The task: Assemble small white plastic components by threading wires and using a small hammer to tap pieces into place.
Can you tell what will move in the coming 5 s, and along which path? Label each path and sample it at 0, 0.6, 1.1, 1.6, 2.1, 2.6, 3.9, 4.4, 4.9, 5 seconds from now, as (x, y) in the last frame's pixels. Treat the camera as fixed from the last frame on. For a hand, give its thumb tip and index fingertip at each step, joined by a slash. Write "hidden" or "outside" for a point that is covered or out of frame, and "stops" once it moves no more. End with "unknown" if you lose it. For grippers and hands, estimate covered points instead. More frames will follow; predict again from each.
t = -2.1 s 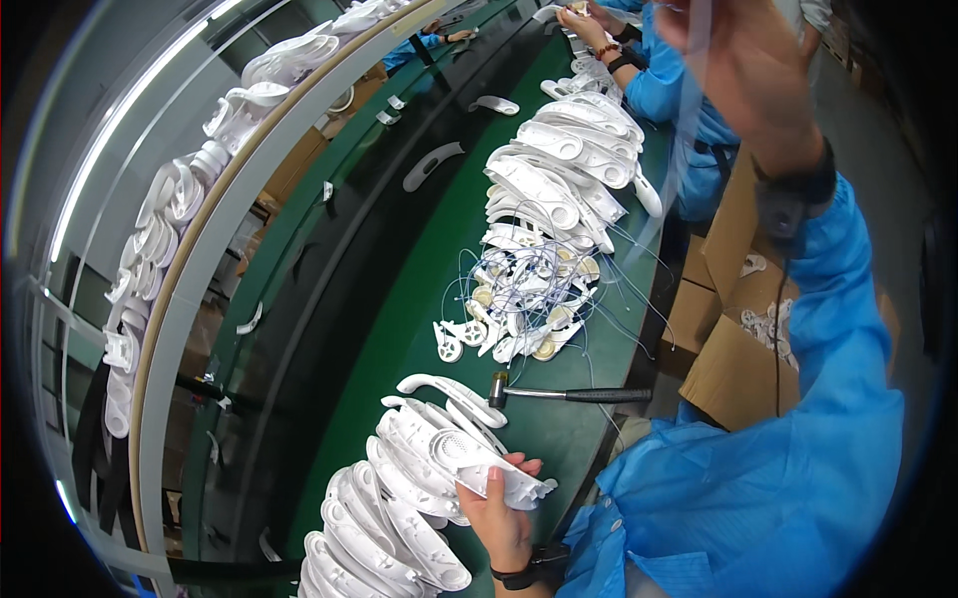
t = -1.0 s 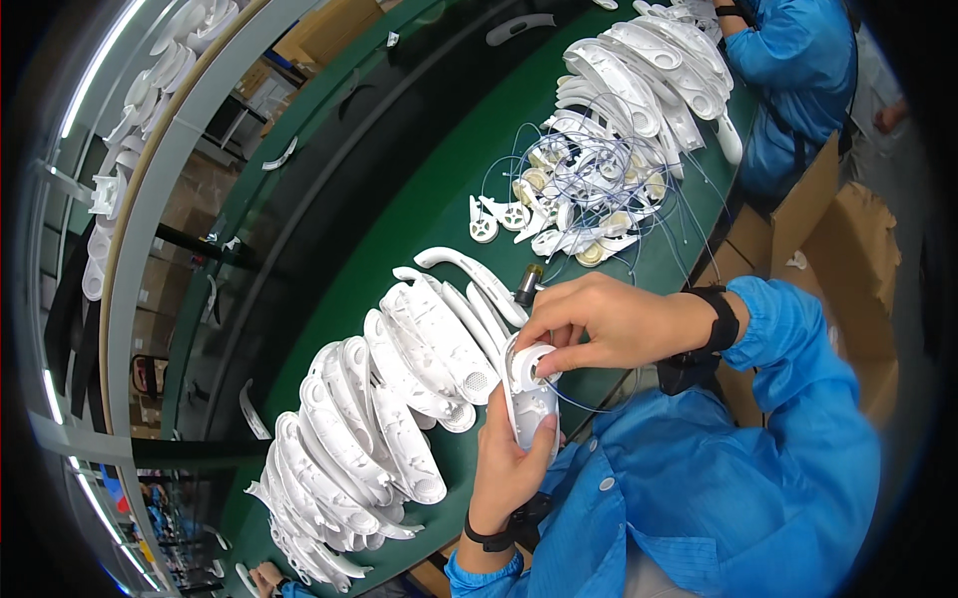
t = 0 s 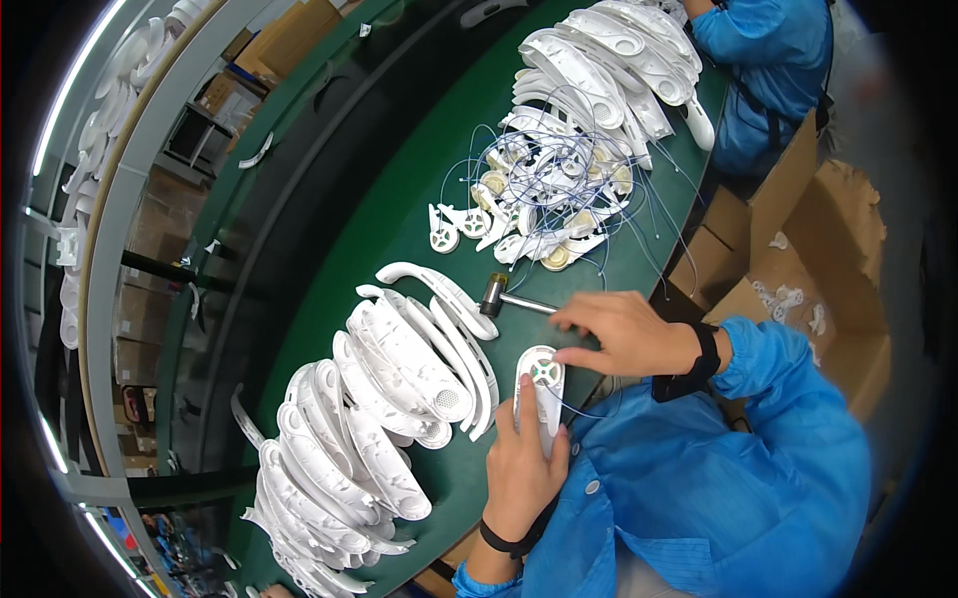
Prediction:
small hammer with black handle: (554, 312) (618, 339) (611, 366) (608, 337) (579, 312) stops
curved white plastic shell: (539, 398) (525, 380) (527, 380) (529, 382) (457, 412) (415, 344) (335, 169) stops
white wheel insert with blue wire: (540, 369) (534, 366) (532, 365) (534, 366) (467, 380) (398, 267) hidden hidden hidden hidden
curved white plastic shell: (245, 417) (245, 417) (245, 417) (245, 417) (245, 417) (245, 417) (291, 323) (275, 292) (356, 349) (441, 402)
left hand: (563, 433)/(526, 378) (554, 420)/(519, 370) (554, 422)/(521, 372) (557, 420)/(518, 375) (532, 431)/(443, 393) (477, 389)/(401, 345) (301, 315)/(285, 328) (286, 307)/(270, 308) (344, 409)/(301, 345) (425, 457)/(383, 389)
right hand: (563, 366)/(562, 332) (661, 355)/(653, 341) (661, 376)/(652, 358) (649, 357)/(641, 336) (590, 430)/(549, 380) (516, 414)/(498, 389) (607, 374)/(602, 367) (601, 357)/(593, 350) (459, 245)/(457, 242) (449, 237)/(447, 234)

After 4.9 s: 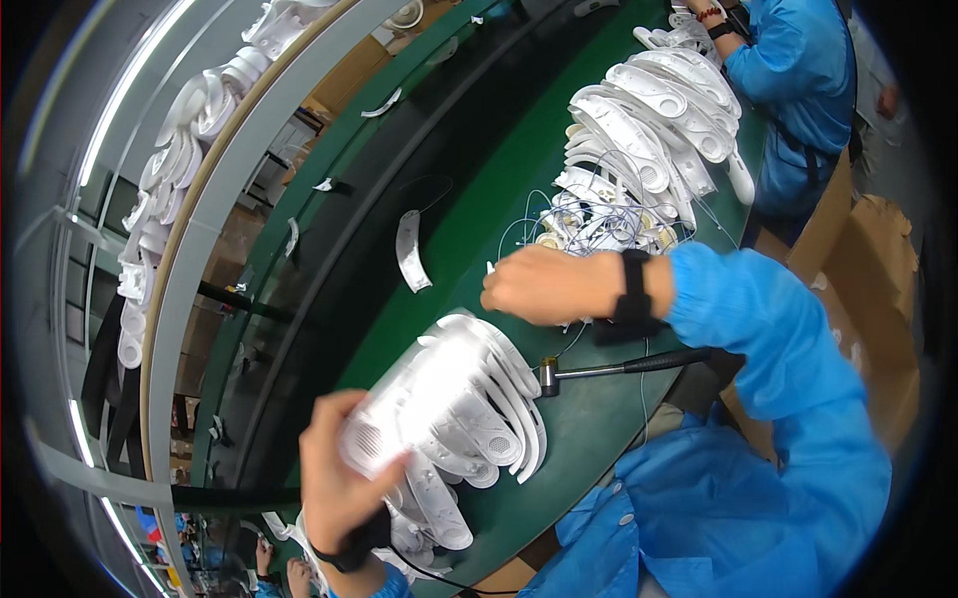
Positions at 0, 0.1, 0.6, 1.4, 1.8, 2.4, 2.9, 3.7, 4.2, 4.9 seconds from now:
curved white plastic shell: (416, 396) (491, 449) (527, 475) (532, 457) (527, 452) (536, 451) (536, 449) (536, 447) (534, 446) (559, 434)
white wheel insert with blue wire: (493, 277) (504, 293) (489, 270) (469, 47) (504, 69) (616, 147) outside outside (527, 9) (584, 198)
left hand: (406, 452)/(370, 395) (475, 497)/(444, 439) (552, 497)/(518, 451) (550, 470)/(508, 429) (529, 447)/(525, 429) (562, 442)/(561, 431) (550, 446)/(549, 421) (552, 445)/(563, 442) (550, 441)/(562, 438) (570, 430)/(575, 424)
right hand: (515, 306)/(514, 303) (505, 295)/(504, 291) (494, 276)/(482, 260) (473, 47)/(478, 24) (515, 54)/(518, 34) (622, 137)/(623, 122) outside unknown

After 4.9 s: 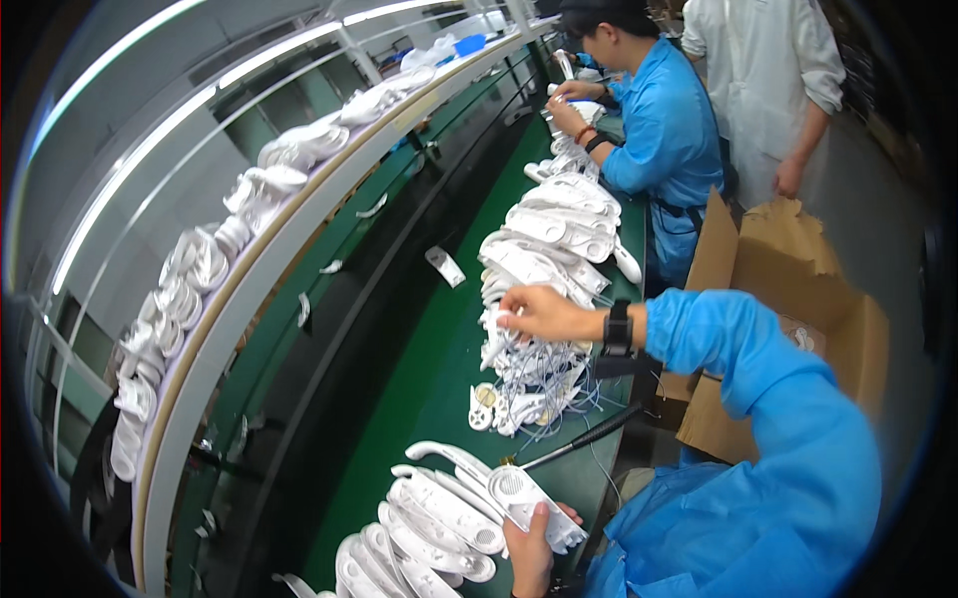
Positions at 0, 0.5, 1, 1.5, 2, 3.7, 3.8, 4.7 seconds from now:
curved white plastic shell: (533, 508) (547, 505) (556, 501) (556, 500) (551, 503) (551, 506) (552, 505) (581, 487)
open cardboard box: (786, 314) (786, 314) (775, 325) (773, 326) (774, 328) (772, 314) (773, 312) (696, 290)
left hand: (542, 504)/(547, 501) (562, 509)/(569, 505) (561, 509)/(565, 505) (561, 506)/(564, 502) (562, 506)/(563, 504) (559, 510)/(561, 510) (559, 509)/(561, 510) (598, 497)/(588, 484)
right hand: (502, 324)/(506, 321) (628, 336)/(627, 332) (673, 396)/(674, 389) (672, 392)/(678, 390) (669, 394)/(677, 392) (682, 400)/(687, 398) (683, 401)/(687, 399) (474, 411)/(469, 408)

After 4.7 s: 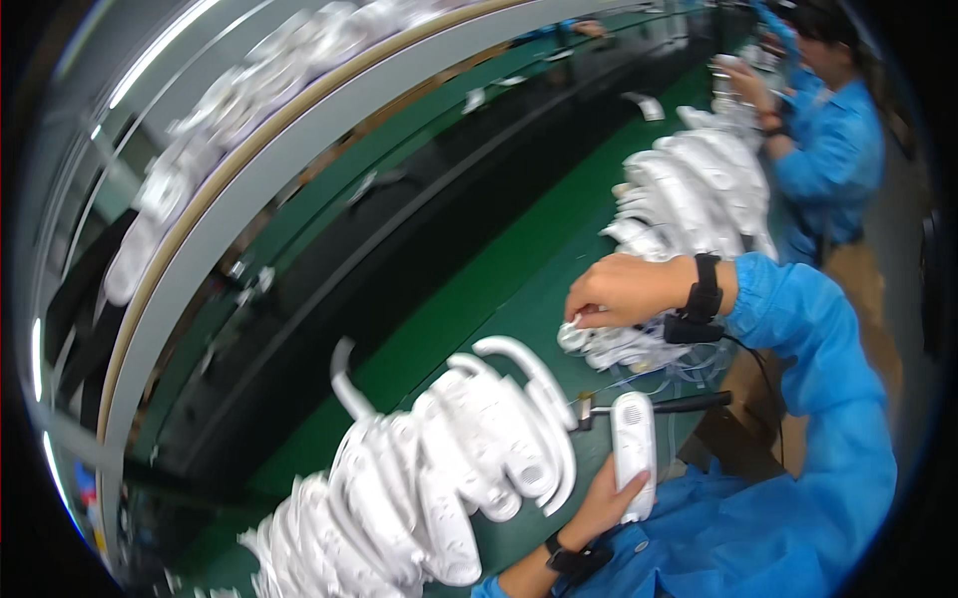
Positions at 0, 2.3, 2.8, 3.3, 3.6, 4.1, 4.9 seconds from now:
curved white plastic shell: (635, 453) (575, 518) (509, 568) (362, 577) (343, 594) (310, 581) (296, 549)
curved white plastic shell: hidden hidden (628, 337) (660, 359) (662, 367) (655, 362) (673, 376)
left hand: (647, 473)/(640, 452) (605, 536)/(573, 512) (538, 570)/(513, 558) (370, 582)/(355, 570) (353, 597)/(333, 586) (310, 588)/(292, 579) (285, 551)/(279, 545)
right hand: (586, 326)/(580, 320) (592, 449)/(551, 392) (678, 331)/(683, 331) (690, 366)/(696, 363) (687, 380)/(691, 371) (688, 380)/(695, 368) (703, 399)/(708, 384)

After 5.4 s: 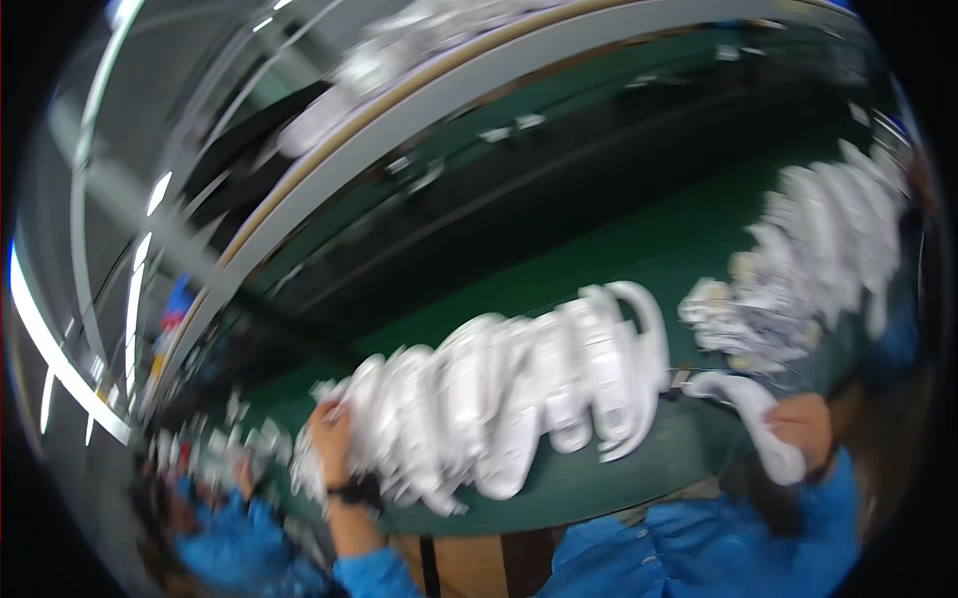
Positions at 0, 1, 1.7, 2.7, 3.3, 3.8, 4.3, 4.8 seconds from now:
curved white plastic shell: (753, 416) (685, 517) (639, 493) (663, 391) (635, 336) (639, 346) (624, 341) (612, 336)
white wheel insert with blue wire: hidden hidden hidden (798, 323) (842, 283) (878, 145) (870, 192) (844, 268)
left hand: (339, 416)/(327, 411) (650, 524)/(673, 475) (637, 480)/(630, 439) (663, 402)/(662, 383) (642, 340)/(644, 333) (633, 339)/(641, 329) (625, 342)/(635, 332) (626, 353)/(624, 329)
right hand: (763, 443)/(770, 433) (710, 515)/(716, 499) (889, 443)/(886, 448) (799, 353)/(797, 328) (843, 297)/(840, 274) (881, 139)/(872, 116) unknown

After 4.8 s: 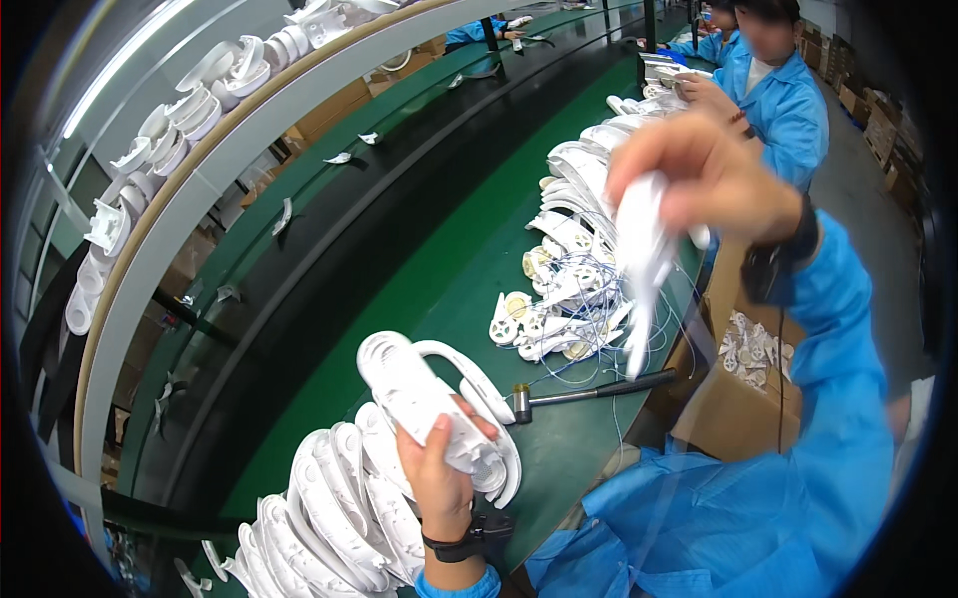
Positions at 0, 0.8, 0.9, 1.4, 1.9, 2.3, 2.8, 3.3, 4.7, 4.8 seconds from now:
small hammer with black handle: (596, 393) (596, 393) (596, 393) (596, 393) (596, 393) (596, 393) hidden hidden (574, 408) (592, 407)
curved white plastic shell: (424, 407) (474, 411) (475, 411) (491, 410) (501, 411) (507, 407) (508, 411) (517, 408) (468, 508) (514, 478)
white wheel insert with blue wire: (644, 247) (466, 376) (468, 373) (488, 371) (501, 371) (509, 373) (515, 380) (526, 365) (460, 454) (521, 441)
left hand: (443, 418)/(434, 392) (494, 419)/(486, 398) (493, 417)/(488, 400) (510, 422)/(502, 405) (520, 424)/(514, 414) (528, 430)/(512, 413) (528, 433)/(514, 419) (537, 436)/(486, 392) (483, 551)/(459, 496) (529, 519)/(504, 477)
right hand: (660, 226)/(604, 193) (480, 381)/(457, 359) (480, 383)/(455, 356) (479, 389)/(462, 360) (489, 398)/(475, 367) (501, 402)/(482, 368) (512, 411)/(491, 380) (514, 388)/(513, 380) (627, 417)/(629, 399) (638, 420)/(641, 404)

